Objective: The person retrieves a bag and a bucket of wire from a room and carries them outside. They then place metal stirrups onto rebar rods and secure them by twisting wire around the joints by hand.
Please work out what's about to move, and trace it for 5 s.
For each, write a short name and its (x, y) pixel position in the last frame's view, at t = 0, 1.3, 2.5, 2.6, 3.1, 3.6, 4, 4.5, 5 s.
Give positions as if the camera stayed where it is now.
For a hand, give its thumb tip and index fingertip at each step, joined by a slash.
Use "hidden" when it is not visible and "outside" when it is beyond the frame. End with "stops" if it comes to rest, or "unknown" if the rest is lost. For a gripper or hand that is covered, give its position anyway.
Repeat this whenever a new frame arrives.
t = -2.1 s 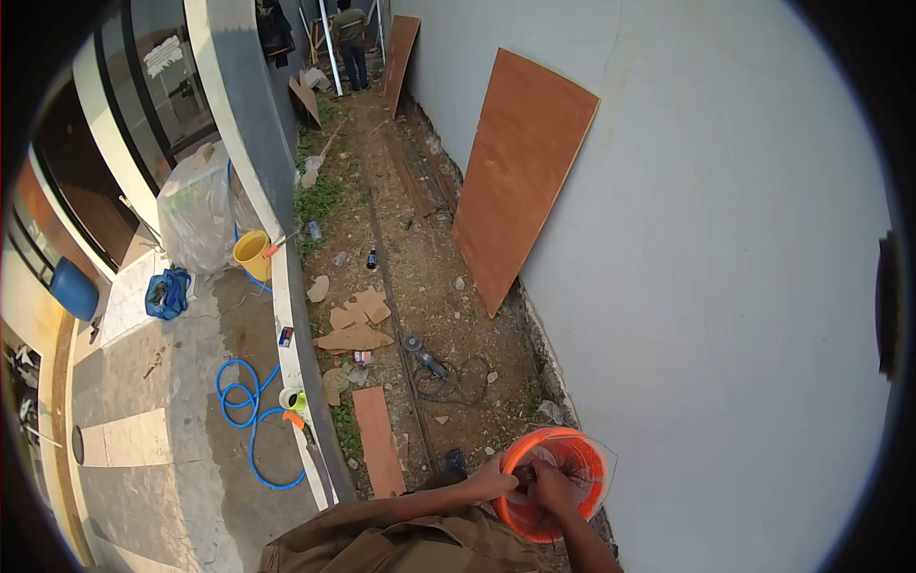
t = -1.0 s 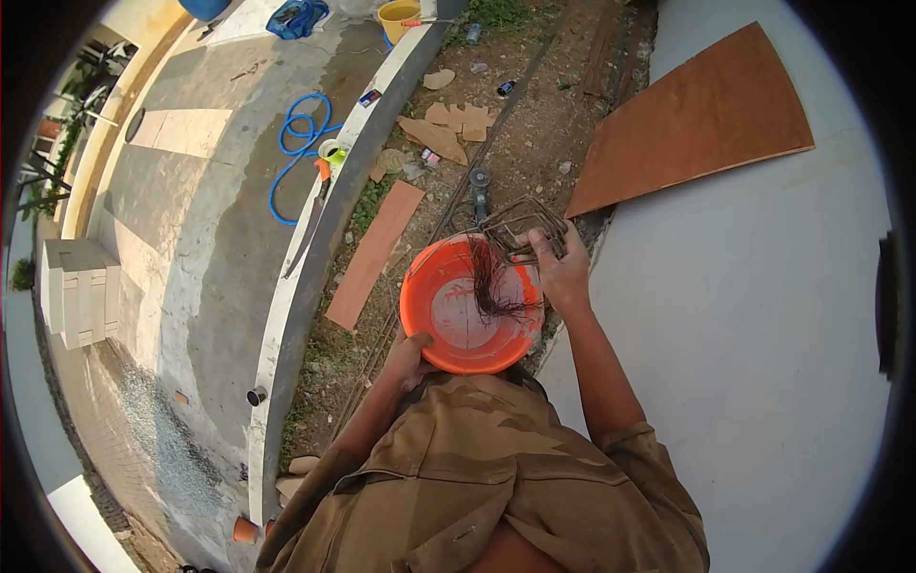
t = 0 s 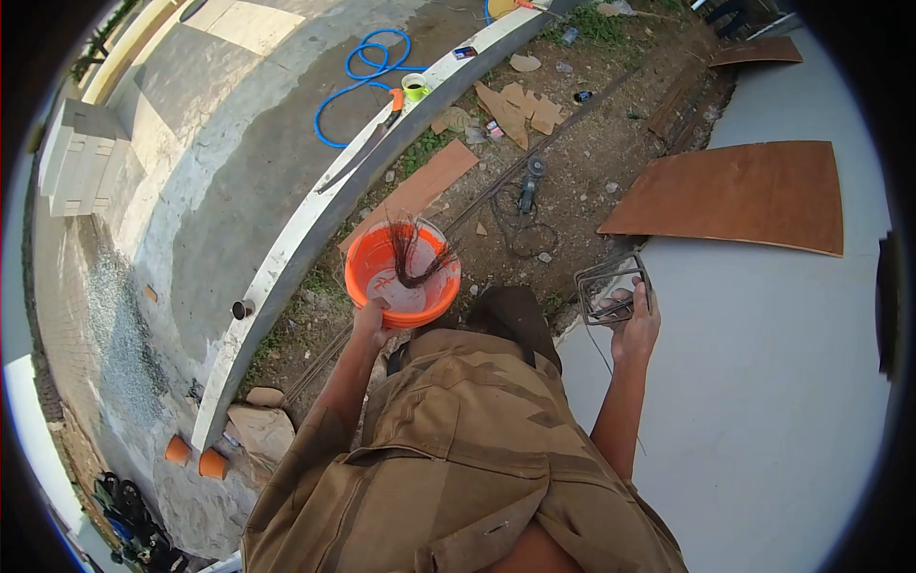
orange plastic bucket: (402, 272) (440, 171) (438, 141) stops
bundle of rectangular metal stirrups: (613, 289) (529, 249) (564, 125) (570, 116) (601, 85) (625, 91) (614, 95) (615, 108) (600, 115)
left hand: (387, 302)/(385, 293) (430, 180)/(424, 182) (522, 128)/(523, 127) (529, 122)/(524, 111) (552, 71)/(550, 89) (561, 86)/(556, 73) (556, 95)/(558, 89) (564, 112)/(566, 112) (570, 142)/(557, 140)
right hand: (642, 284)/(633, 277) (540, 241)/(537, 245) (590, 121)/(582, 121) (598, 112)/(589, 112) (631, 89)/(625, 86) (648, 100)/(643, 95) (638, 101)/(635, 95) (642, 110)/(638, 105) (631, 112)/(622, 110)

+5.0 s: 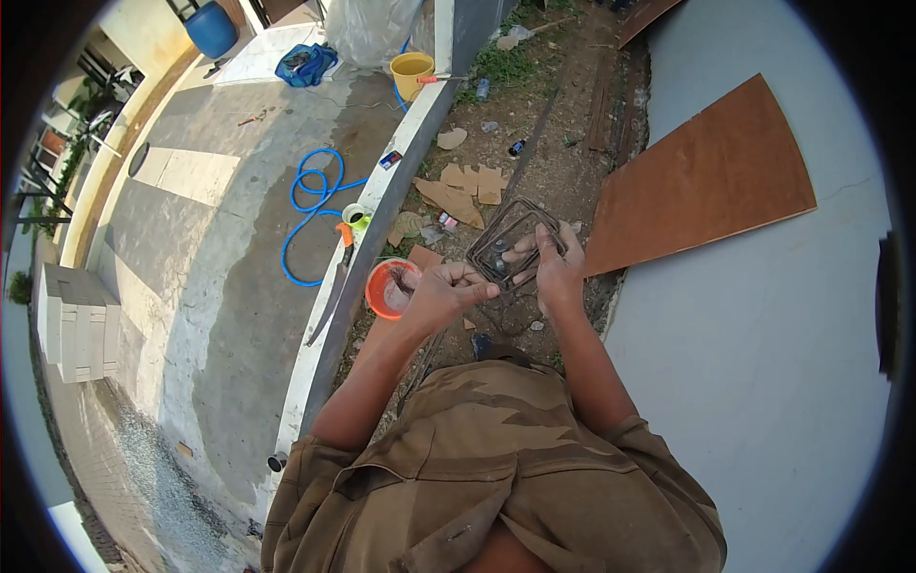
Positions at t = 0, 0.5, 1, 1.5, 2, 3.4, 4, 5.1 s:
bundle of rectangular metal stirrups: (514, 245) (522, 243) (530, 264) (537, 266) (532, 249) (503, 248) (530, 248) (511, 273)
left hand: (493, 289)/(482, 289) (479, 278)/(486, 264) (479, 279)/(494, 269) (506, 294)/(509, 287) (494, 256)/(491, 251) (448, 220)/(456, 225) (463, 232)/(477, 221) (487, 257)/(488, 253)
right hand: (543, 227)/(534, 226) (546, 230)/(540, 233) (555, 239)/(545, 240) (555, 242)/(547, 247) (561, 238)/(553, 239) (505, 278)/(520, 295) (561, 258)/(553, 288) (518, 254)/(519, 279)

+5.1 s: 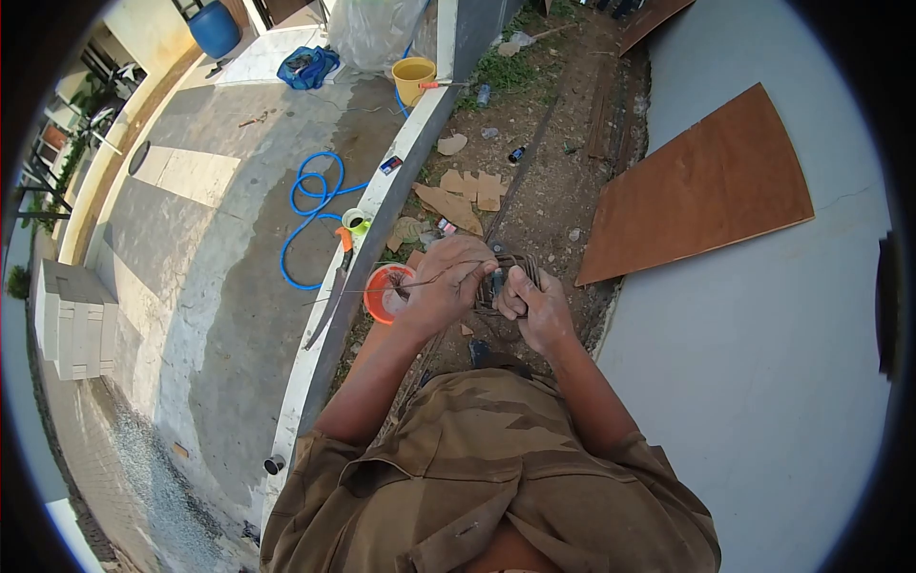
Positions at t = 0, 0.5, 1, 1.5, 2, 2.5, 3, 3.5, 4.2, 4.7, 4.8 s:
bundle of rectangular metal stirrups: (512, 282) (500, 278) (535, 288) (531, 265) (539, 254) (555, 246) (498, 300) (481, 316) (457, 380) (402, 450) (395, 460)
left hand: (488, 266)/(490, 262) (473, 277)/(473, 280) (407, 237)/(420, 235) (503, 305)/(508, 315) (463, 302)/(467, 323) (465, 313)/(472, 329) (407, 312)/(419, 319) (443, 315)/(454, 319) (434, 371)/(444, 372) (393, 441)/(409, 443) (389, 455)/(405, 459)
right hand: (519, 264)/(520, 288) (533, 254)/(526, 276) (535, 267)/(530, 278) (530, 246)/(526, 253) (553, 231)/(548, 241) (552, 223)/(553, 236) (519, 269)/(503, 278) (482, 307)/(474, 315) (480, 396)/(470, 388) (443, 454)/(426, 447) (433, 463)/(421, 456)

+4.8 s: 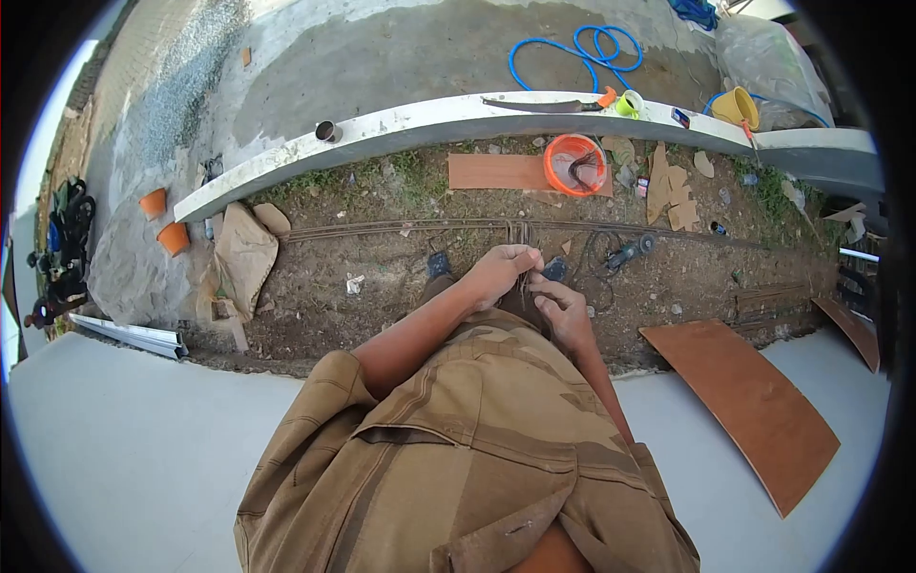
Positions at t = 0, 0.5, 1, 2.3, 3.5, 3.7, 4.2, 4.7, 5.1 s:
bundle of rectangular metal stirrups: (522, 258) (501, 296) (532, 280) (436, 344) (725, 299) (750, 294) (798, 284) (825, 289) (840, 288)
left hand: (537, 251)/(539, 270) (516, 295)/(509, 313) (427, 288)/(423, 301) (328, 283)/(328, 292) (727, 295)/(726, 300) (751, 293)/(750, 298) (806, 275)/(805, 277) (825, 289)/(823, 289) (843, 282)/(840, 285)
right hand: (541, 301)/(535, 283) (510, 267)/(491, 274) (511, 290)/(524, 293) (413, 358)/(423, 355) (722, 302)/(722, 294) (746, 298)/(746, 290) (796, 294)/(795, 287) (829, 297)/(826, 294) (843, 297)/(842, 294)

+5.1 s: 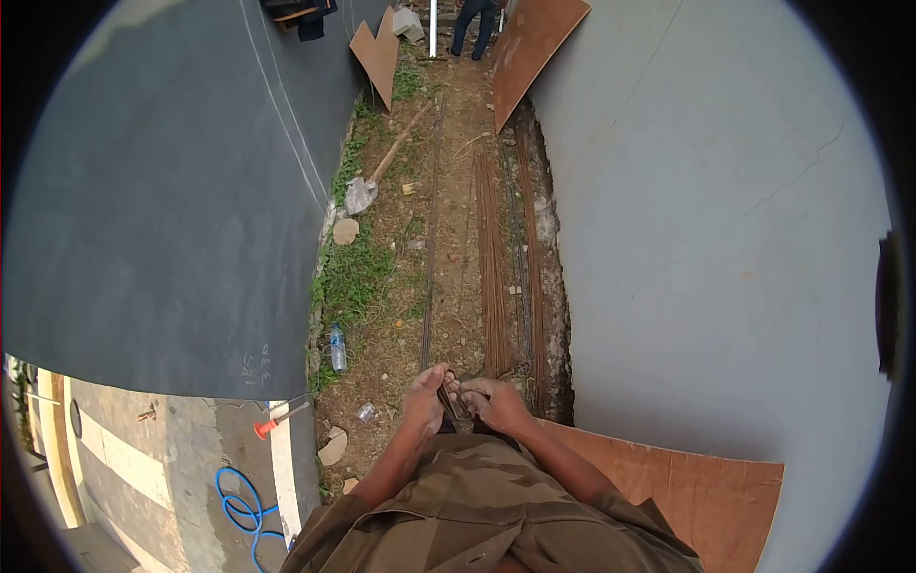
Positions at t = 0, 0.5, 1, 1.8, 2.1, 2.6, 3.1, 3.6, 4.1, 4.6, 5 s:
bundle of rectangular metal stirrups: (451, 398) (428, 304) (461, 169) (449, 88) (430, 72) (424, 59) (396, 58) (378, 50) (388, 34) stops
left hand: (438, 366)/(448, 367) (423, 274)/(431, 285) (452, 159)/(456, 167) (448, 81)/(452, 87) (426, 65)/(430, 70) (411, 55)/(416, 57) (385, 55)/(389, 57) (372, 48)/(376, 50) (384, 33)/(387, 34) stops
right hand: (471, 394)/(464, 386) (457, 278)/(451, 270) (478, 162)/(474, 159) (466, 82)/(465, 84) (480, 23)/(487, 20) (462, 1)/(468, 7) (435, 8)/(440, 10) (456, 71)/(455, 75) (420, 40)/(423, 41) (433, 53)/(436, 55) (422, 44)/(424, 46)

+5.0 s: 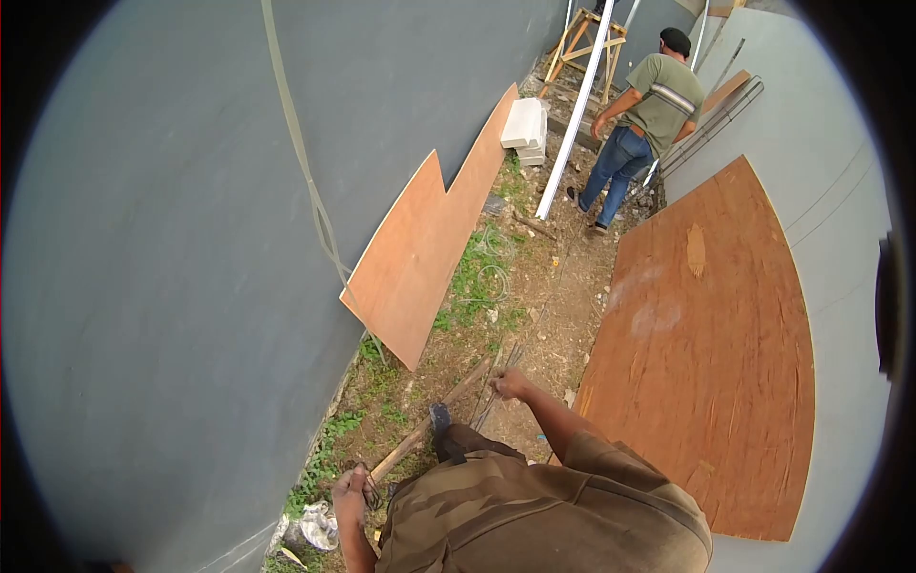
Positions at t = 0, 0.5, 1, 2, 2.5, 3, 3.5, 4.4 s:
bundle of rectangular metal stirrups: (368, 491) (350, 518) (362, 503) (352, 498) (355, 509) (371, 488) (396, 486) outside
left hand: (357, 468)/(368, 476) (330, 498)/(342, 504) (342, 484)/(352, 488) (333, 478)/(342, 479) (328, 494)/(341, 502) (344, 472)/(357, 483) (363, 476)/(378, 484) outside
right hand: (490, 381)/(493, 385) (580, 181)/(588, 165) (585, 173)/(589, 162) (524, 325)/(525, 314) (606, 96)/(618, 77) (619, 105)/(631, 89) (578, 103)/(583, 99) outside

